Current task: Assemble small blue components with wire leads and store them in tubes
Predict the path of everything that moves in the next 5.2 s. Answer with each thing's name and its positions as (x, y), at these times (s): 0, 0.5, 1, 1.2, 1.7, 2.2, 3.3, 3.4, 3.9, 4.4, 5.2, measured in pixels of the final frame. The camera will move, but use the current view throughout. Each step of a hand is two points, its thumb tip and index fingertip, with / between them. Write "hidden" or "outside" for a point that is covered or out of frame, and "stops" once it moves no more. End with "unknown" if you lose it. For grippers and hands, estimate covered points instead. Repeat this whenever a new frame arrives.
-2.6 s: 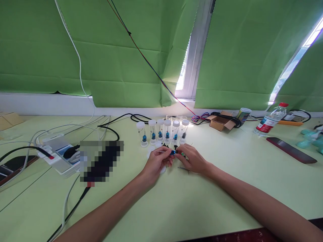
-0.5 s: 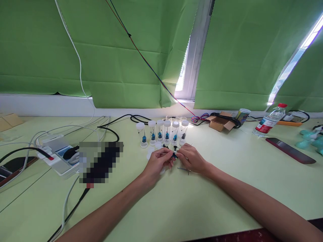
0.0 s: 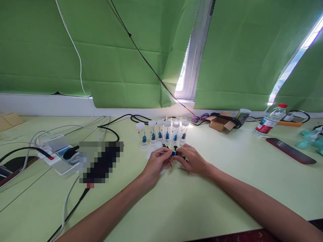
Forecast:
blue component with wire leads: (174, 153) (174, 155) (174, 153) (174, 153) (174, 153) (174, 153) (175, 155) (175, 155) (175, 155) (169, 154) (168, 157)
left hand: (174, 151)/(172, 155) (175, 151)/(173, 156) (174, 150)/(173, 155) (174, 151)/(173, 156) (174, 151)/(172, 155) (174, 151)/(173, 156) (176, 153)/(174, 156) (176, 153)/(174, 156) (176, 153)/(173, 156) (173, 154)/(171, 156) (170, 159)/(171, 157)
right hand: (175, 158)/(178, 159) (177, 155)/(179, 159) (175, 158)/(177, 159) (176, 156)/(181, 162) (174, 159)/(176, 156) (176, 157)/(180, 161) (175, 158)/(181, 163) (175, 158)/(182, 163) (175, 158)/(182, 162) (180, 150)/(184, 157) (180, 148)/(183, 155)

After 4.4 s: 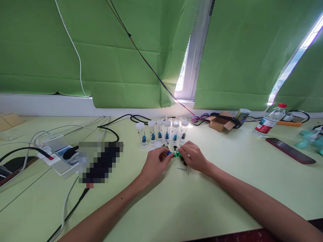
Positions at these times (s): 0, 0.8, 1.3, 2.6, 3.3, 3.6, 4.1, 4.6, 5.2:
left hand: (173, 154)/(171, 156) (170, 159)/(171, 157) (171, 152)/(171, 156) (168, 158)/(164, 161) (166, 159)/(162, 159) (164, 157)/(162, 158) stops
right hand: (179, 150)/(183, 157) (180, 148)/(183, 155) (180, 149)/(177, 147) (179, 153)/(173, 150) (179, 152)/(173, 149) (180, 151)/(173, 149) (178, 152)/(174, 149) (177, 154)/(171, 150) (194, 132)/(192, 128)

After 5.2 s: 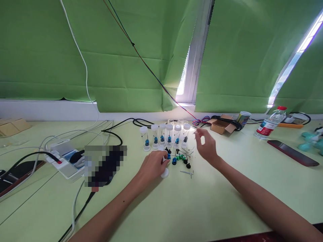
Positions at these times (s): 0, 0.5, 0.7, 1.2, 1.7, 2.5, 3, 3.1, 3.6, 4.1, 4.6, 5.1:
blue component with wire leads: (174, 161) (174, 161) (174, 161) (174, 161) (174, 161) (174, 161) (174, 161) (174, 161) (174, 161) (175, 160) (175, 159) (178, 146)
clear plastic tube: hidden hidden (191, 130) (197, 134) (185, 165) (166, 154) (163, 154) stops
left hand: (167, 159)/(167, 163) (167, 160)/(167, 163) (167, 160)/(167, 163) (167, 153)/(168, 155) (167, 153)/(171, 153) (170, 155)/(169, 146) (165, 153)/(164, 145) stops
right hand: (197, 135)/(195, 131) (190, 128)/(186, 124) (190, 127)/(189, 126) (198, 125)/(202, 127) (178, 149)/(188, 152) (171, 144)/(173, 142) (175, 145)/(176, 149) (176, 150)/(176, 152) (178, 156)/(176, 156) (177, 155)/(179, 157) (178, 153)/(180, 156) (182, 137)/(185, 141)

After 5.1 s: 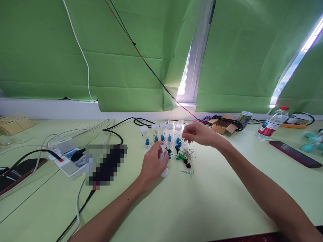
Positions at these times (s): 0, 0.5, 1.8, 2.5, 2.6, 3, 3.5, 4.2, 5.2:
blue component with wire leads: (178, 145) (178, 136) (170, 147) (169, 150) (168, 149) (168, 150) (167, 151) stops
clear plastic tube: (163, 154) (164, 154) (166, 153) (168, 152) stops
right hand: (182, 137)/(185, 140) (183, 125)/(187, 130) (175, 138)/(179, 140) (176, 139)/(178, 142) (176, 139)/(178, 142) (176, 140)/(178, 143) (174, 140)/(177, 144) (177, 137)/(180, 140) (180, 138)/(172, 144)

